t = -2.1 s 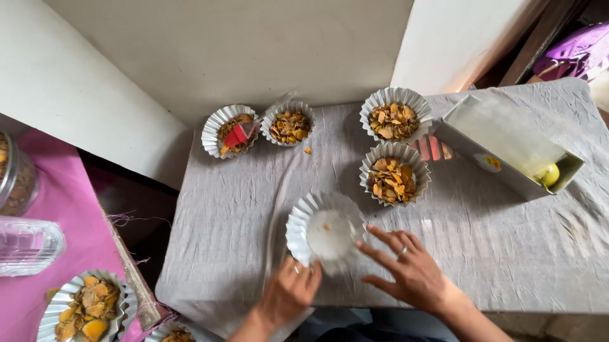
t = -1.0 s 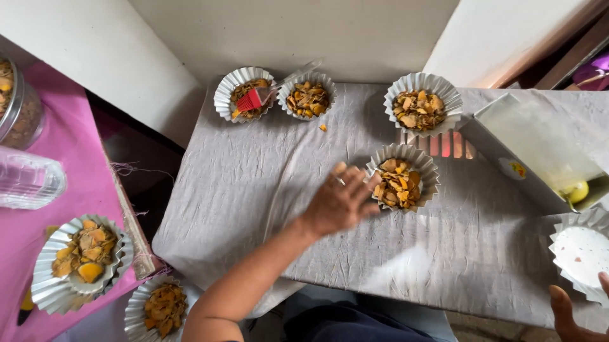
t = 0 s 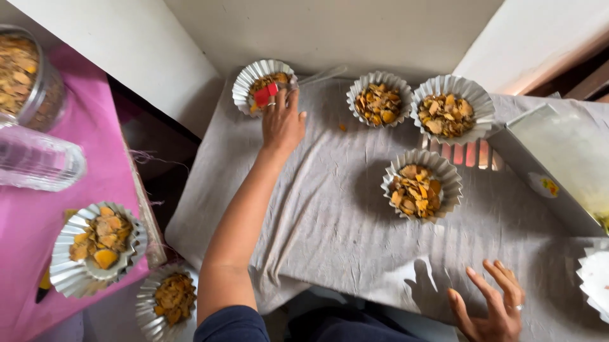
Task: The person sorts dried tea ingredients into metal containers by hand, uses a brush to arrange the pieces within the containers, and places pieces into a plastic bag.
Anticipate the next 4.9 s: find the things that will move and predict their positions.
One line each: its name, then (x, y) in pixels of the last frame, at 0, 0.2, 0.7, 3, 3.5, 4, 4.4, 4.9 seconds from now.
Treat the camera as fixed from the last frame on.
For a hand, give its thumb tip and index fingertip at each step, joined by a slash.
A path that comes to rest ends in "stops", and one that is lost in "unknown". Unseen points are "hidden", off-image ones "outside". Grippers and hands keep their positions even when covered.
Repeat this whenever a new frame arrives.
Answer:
wide fluted tin of dried pieces: (265, 87) (264, 86) (284, 95) (319, 94) stops
red silicone brush with clear handle: (290, 85) (290, 85) (312, 96) (347, 90) stops
shiny fluted tin of dried pieces: (93, 249) (93, 249) (93, 249) (233, 111) (254, 75) (252, 64) (227, 144) (236, 146)
left hand: (306, 115)/(301, 91) (285, 113)/(273, 94) (304, 122)/(305, 123) (245, 145)/(245, 144) (258, 104)/(260, 102) (250, 102)/(258, 100) (232, 181)/(231, 179) (264, 171)/(254, 165)
right hand: (451, 289)/(470, 275) (478, 285)/(504, 262) (352, 102)/(346, 78) unknown

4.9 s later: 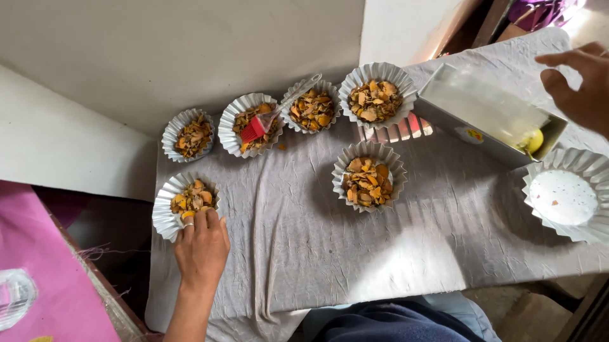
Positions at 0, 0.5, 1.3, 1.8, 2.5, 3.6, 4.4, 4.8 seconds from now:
fluted metal tin for dried pieces: (368, 177) (368, 177) (368, 177) (368, 177) (361, 179) (305, 172) stops
small clear plastic bag: hidden (517, 27) (398, 173) (389, 176) (416, 149) (358, 153) (358, 147) (376, 141)
left hand: (223, 218)/(210, 216) (247, 214)/(239, 211) (389, 188)/(376, 152) (362, 187)/(376, 179) (363, 217)/(360, 196) (316, 185)/(325, 159) (337, 161)/(335, 140) (313, 159)/(326, 143)
right hand: (538, 78)/(537, 62) (571, 43)/(569, 45) (379, 237)/(408, 123) (379, 201)/(391, 147) (407, 178)/(414, 122) (350, 179)/(350, 130) (345, 179)/(350, 123) (355, 171)/(374, 114)

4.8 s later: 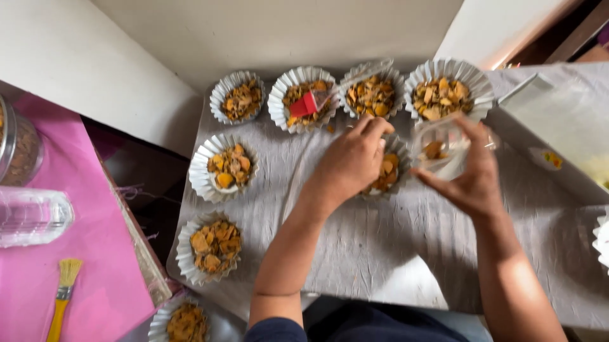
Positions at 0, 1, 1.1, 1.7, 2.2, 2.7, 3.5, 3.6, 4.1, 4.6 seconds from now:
small clear plastic bag: (443, 148) (446, 150) (444, 149) (435, 153) (430, 154) (458, 145) (443, 151) (442, 152) (427, 154) (441, 150)
left hand: (373, 153)/(390, 139) (382, 162)/(390, 160) (383, 156)/(390, 154) (410, 145)/(410, 138) (417, 141)/(414, 127) (397, 153)/(399, 140) (394, 171)/(397, 165) (389, 168)/(393, 161) (411, 149)/(408, 134) (416, 162)/(417, 146)
right hand: (410, 175)/(449, 118) (425, 176)/(448, 123) (422, 177)/(446, 123) (406, 179)/(438, 123) (403, 181)/(436, 124) (433, 174)/(472, 116) (425, 175)/(454, 123) (424, 175)/(453, 123) (404, 178)/(436, 124) (417, 175)/(458, 120)

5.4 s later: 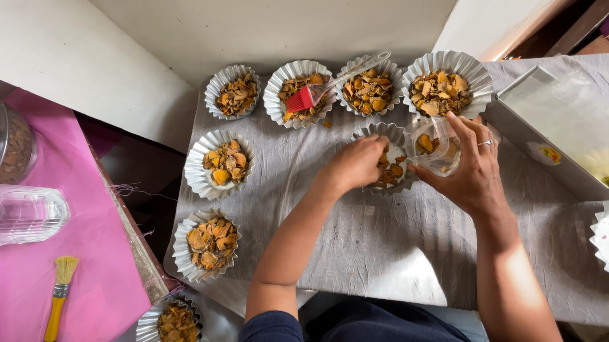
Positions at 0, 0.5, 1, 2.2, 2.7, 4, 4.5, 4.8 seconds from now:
small clear plastic bag: (437, 146) (421, 149) (423, 149) (458, 139) (448, 144) (436, 146) (428, 152) (429, 149)
left hand: (369, 169)/(384, 155) (411, 141)/(399, 113) (403, 147)/(410, 124) (383, 172)/(398, 162) (369, 180)/(382, 156) (378, 158)/(384, 152) (410, 147)/(417, 127) (399, 145)/(419, 135)
right hand: (414, 169)/(449, 116) (397, 173)/(430, 117) (398, 172)/(432, 118) (427, 160)/(488, 106) (416, 164)/(470, 110) (409, 173)/(442, 114) (403, 177)/(435, 118) (408, 174)/(446, 116)

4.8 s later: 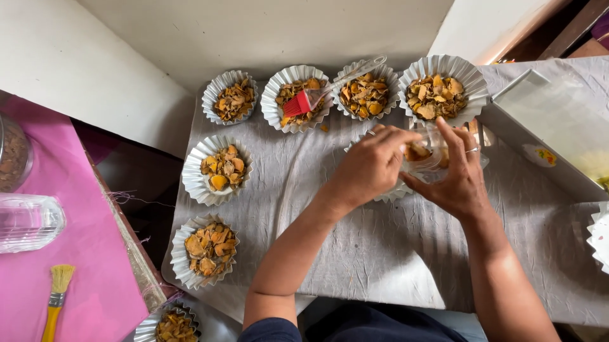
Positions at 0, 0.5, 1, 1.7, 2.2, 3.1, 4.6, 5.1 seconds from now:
small clear plastic bag: (425, 152) (432, 149) (429, 151) (425, 158) (426, 152) (412, 178) hidden hidden
left hand: (396, 148)/(415, 138) (356, 165)/(379, 153) (362, 163)/(379, 158) (410, 152)/(417, 142) (360, 167)/(374, 164) (403, 180)/(409, 158) (406, 187)/(415, 155) (379, 169)/(386, 144)
right hand: (405, 177)/(442, 119) (408, 173)/(446, 118) (405, 174)/(442, 118) (401, 179)/(431, 125) (406, 175)/(440, 120) (415, 188)/(436, 134) unknown

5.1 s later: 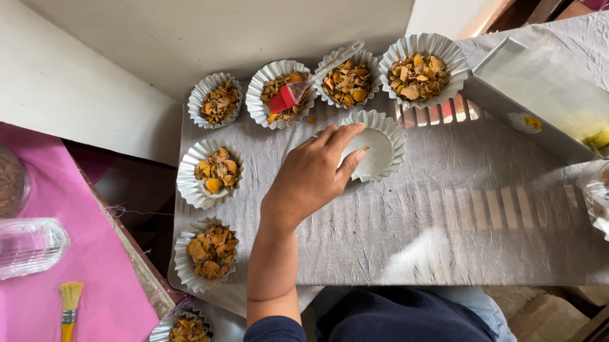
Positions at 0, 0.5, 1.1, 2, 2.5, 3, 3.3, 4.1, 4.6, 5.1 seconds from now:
fluted metal tin for dried pieces: (369, 145) (369, 145) (369, 145) (400, 147) stops
red silicone brush with clear handle: (308, 83) (308, 83) (308, 83) (308, 83) (308, 83) (282, 88) (258, 94) (307, 147) (268, 152) (267, 151)
fluted tin of large dried slices: (207, 255) (207, 255) (207, 255) (301, 191) (329, 154) stops
left hand: (358, 155)/(363, 130) (356, 171)/(365, 164) (187, 178)/(196, 186) (313, 220)/(314, 215) (337, 147)/(329, 139) (299, 76)/(295, 68) (266, 102)/(273, 99) (323, 144)/(313, 132) (297, 144)/(287, 132) (293, 145)/(284, 134)

